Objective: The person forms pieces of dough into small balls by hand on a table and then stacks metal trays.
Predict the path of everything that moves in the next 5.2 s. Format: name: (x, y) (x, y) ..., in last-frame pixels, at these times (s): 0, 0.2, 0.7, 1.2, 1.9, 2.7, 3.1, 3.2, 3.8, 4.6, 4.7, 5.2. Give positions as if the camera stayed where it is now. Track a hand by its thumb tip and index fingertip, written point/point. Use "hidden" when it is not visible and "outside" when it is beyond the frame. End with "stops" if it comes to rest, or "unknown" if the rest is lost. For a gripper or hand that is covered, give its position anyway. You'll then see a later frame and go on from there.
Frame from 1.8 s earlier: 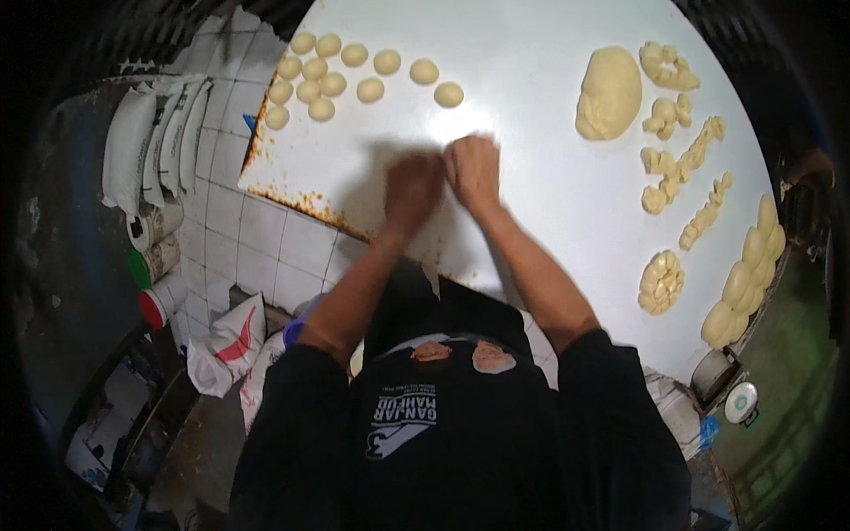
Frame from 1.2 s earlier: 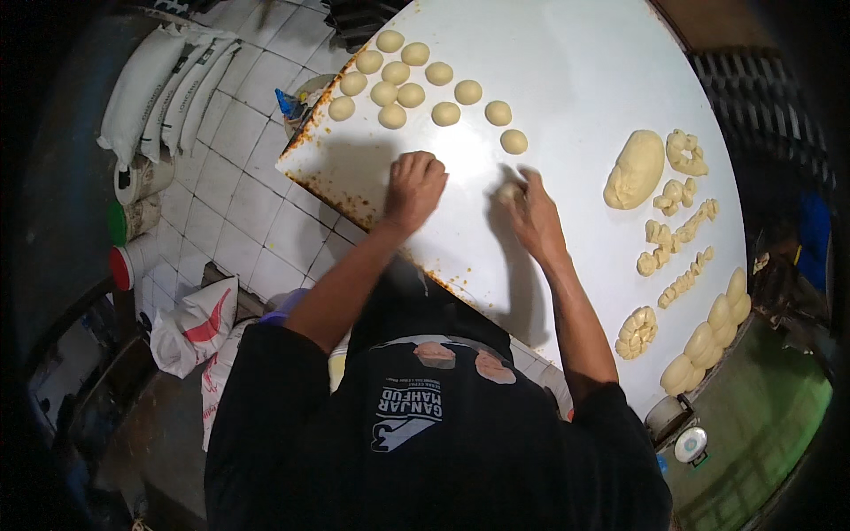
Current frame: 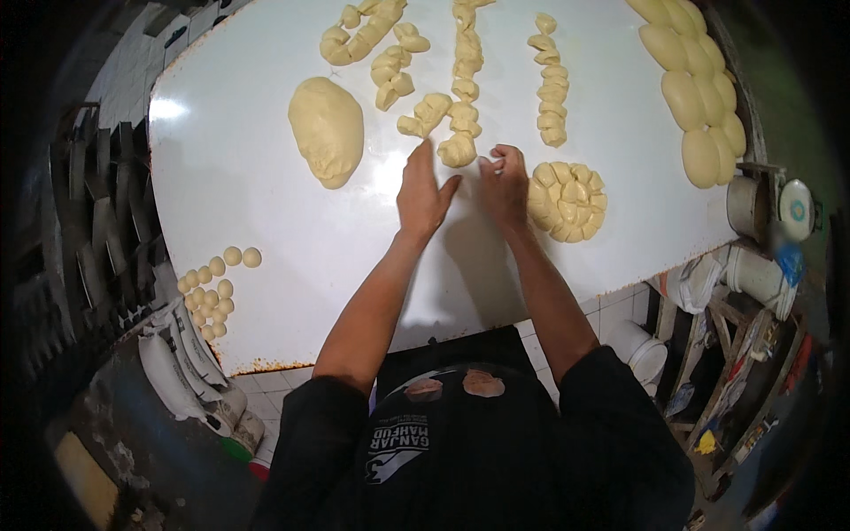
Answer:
small dough ball: hidden hidden (418, 284) hidden hidden hidden hidden hidden hidden hidden hidden (260, 291)
left hand: (451, 171)/(433, 142) (436, 158)/(430, 142) (327, 323)/(311, 317) (332, 280)/(324, 279) (330, 289)/(318, 283) (334, 286)/(320, 279) (345, 282)/(338, 280) (343, 298)/(337, 296) (346, 300)/(338, 292) (306, 326)/(290, 319) (307, 336)/(292, 330) (316, 318)/(304, 311)
right hand: (477, 159)/(490, 147) (451, 158)/(440, 138) (417, 254)/(409, 240) (343, 260)/(347, 246) (351, 260)/(351, 247) (366, 257)/(369, 247) (356, 259)/(365, 251) (371, 271)/(377, 262) (373, 258)/(357, 247) (309, 303)/(303, 290) (319, 297)/(316, 286) (279, 297)/(266, 273)

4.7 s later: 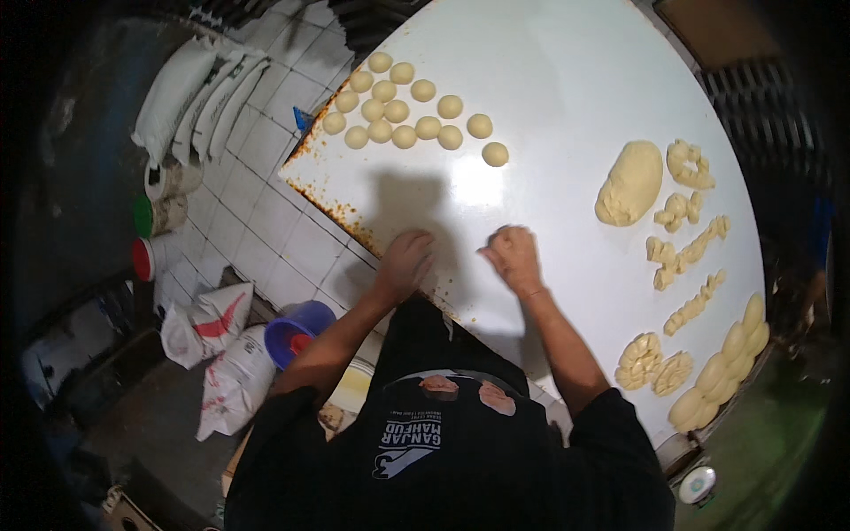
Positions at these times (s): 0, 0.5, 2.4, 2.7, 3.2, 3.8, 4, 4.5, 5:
small dough ball: hidden (488, 194) (460, 162) stops
small dough ball: hidden hidden (546, 280) (493, 272) hidden hidden hidden hidden hidden
left hand: (432, 254)/(431, 235) (449, 249)/(451, 234) (525, 271)/(529, 264) (471, 276)/(468, 257) (508, 267)/(507, 264) (514, 242)/(524, 232) (607, 208)/(610, 202) (460, 298)/(465, 289) (491, 241)/(486, 240)
right hand: (478, 243)/(491, 235) (480, 212)/(494, 184) (546, 296)/(577, 275) (553, 334)/(563, 333) (546, 278)/(560, 280) (557, 293)/(573, 295) (540, 289)/(551, 291) (493, 298)/(503, 299) (540, 258)/(549, 268)

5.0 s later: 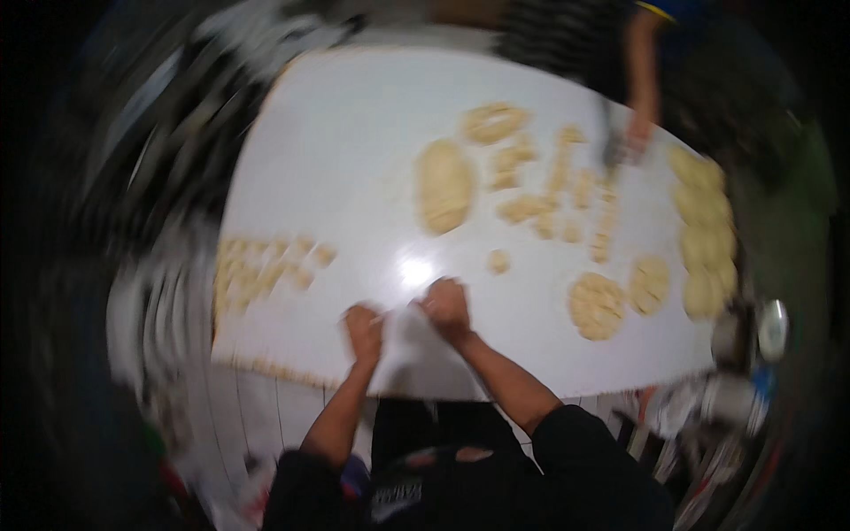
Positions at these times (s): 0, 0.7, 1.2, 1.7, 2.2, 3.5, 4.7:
small dough ball: hidden (321, 309) (255, 320) stops
small dough ball: hidden hidden hidden hidden (361, 334) (336, 351) hidden
left hand: (382, 321)/(376, 323) (369, 355)/(361, 345) (260, 337)/(242, 334) (495, 232)/(478, 207) (358, 340)/(352, 330) (401, 295)/(410, 267) (389, 352)/(387, 342)
right hand: (418, 306)/(432, 308) (316, 316)/(319, 295) (379, 369)/(380, 354) (539, 277)/(542, 281) (483, 232)/(483, 230) (432, 362)/(442, 348) (411, 352)/(419, 339)

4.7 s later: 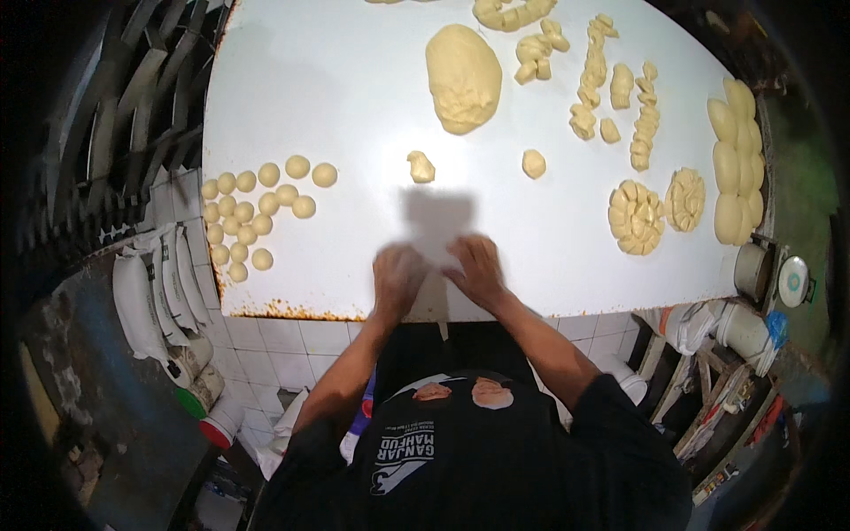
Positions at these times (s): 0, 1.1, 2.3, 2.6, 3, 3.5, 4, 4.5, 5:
small dough ball: hidden hidden hidden hidden (366, 266) (369, 258) (292, 228) stops
left hand: (419, 266)/(416, 255) (435, 236)/(426, 225) (388, 233)/(380, 230) (376, 235)/(369, 237) (391, 269)/(355, 251) (376, 258)/(362, 241) (326, 304)/(306, 286) (318, 334)/(307, 320) (313, 376)/(305, 367)
right hand: (445, 264)/(454, 249) (459, 201)/(473, 203) (477, 214)/(488, 207) (467, 195)/(478, 187) (485, 206)/(461, 197) (487, 250)/(485, 231) (356, 301)/(345, 284) (334, 247)/(344, 236) (372, 241)/(370, 229)

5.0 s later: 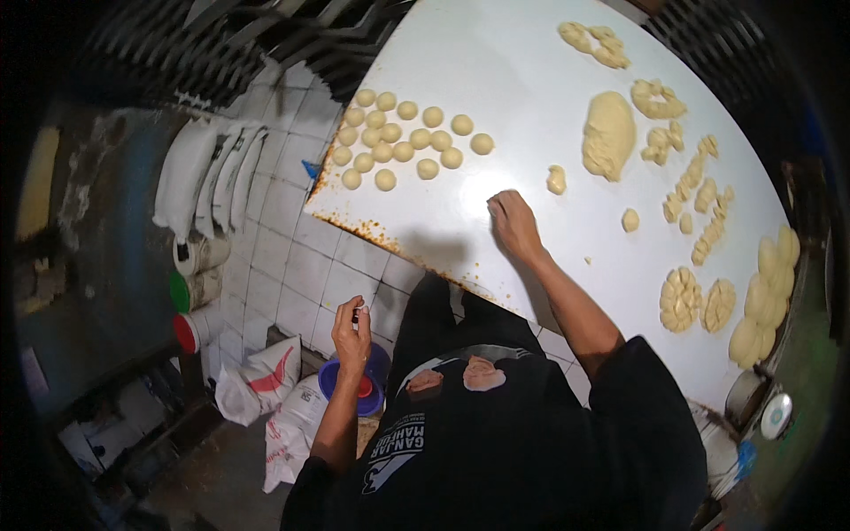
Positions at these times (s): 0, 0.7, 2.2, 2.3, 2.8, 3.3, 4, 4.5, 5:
stack of metal baking trays: hidden outside outside outside outside outside outside outside (440, 12)
left hand: (363, 312)/(360, 301) (528, 39)/(514, 26) (389, 82)/(394, 83) (321, 92)/(327, 92) (240, 84)/(252, 82) (243, 69)/(254, 67) (285, 70)/(293, 68) (356, 73)/(362, 71) (367, 99)/(369, 95)
right hand: (485, 217)/(487, 206) (620, 69)/(625, 67) (558, 37)/(556, 37) (507, 23)/(506, 24) outside (361, 28)/(372, 20) (421, 55)/(428, 56) (501, 91)/(506, 88) (512, 118)/(519, 122)

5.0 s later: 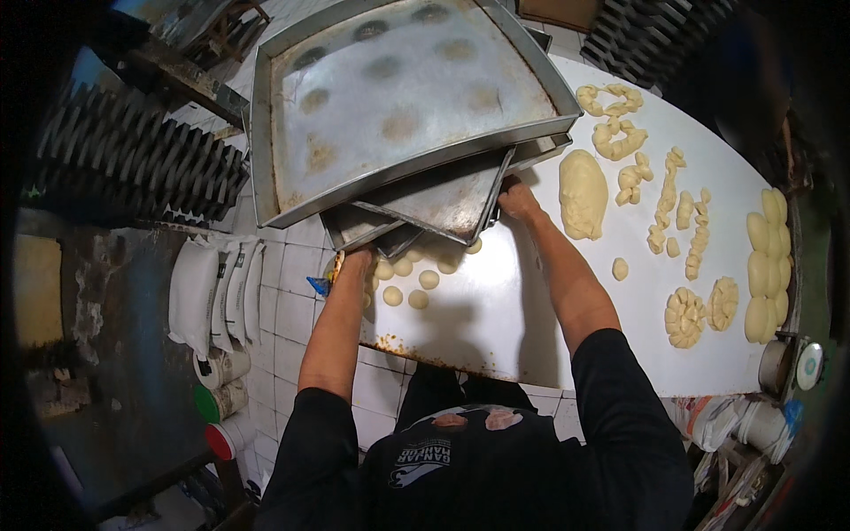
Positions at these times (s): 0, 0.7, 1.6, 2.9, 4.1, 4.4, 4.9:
stack of metal baking trays: (412, 122) (446, 166) stops
left hand: (362, 210)/(363, 205) (326, 207)/(310, 203) (590, 316)/(593, 301) (554, 342)/(554, 334) (583, 313)/(578, 309) (559, 315)/(557, 305) (573, 264)/(567, 260)
right hand: (498, 199)/(506, 200) (525, 207)/(529, 197) (597, 350)/(598, 346) (601, 348)/(605, 338) (605, 312)/(612, 302) (609, 225)/(610, 216) (581, 313)/(592, 306)

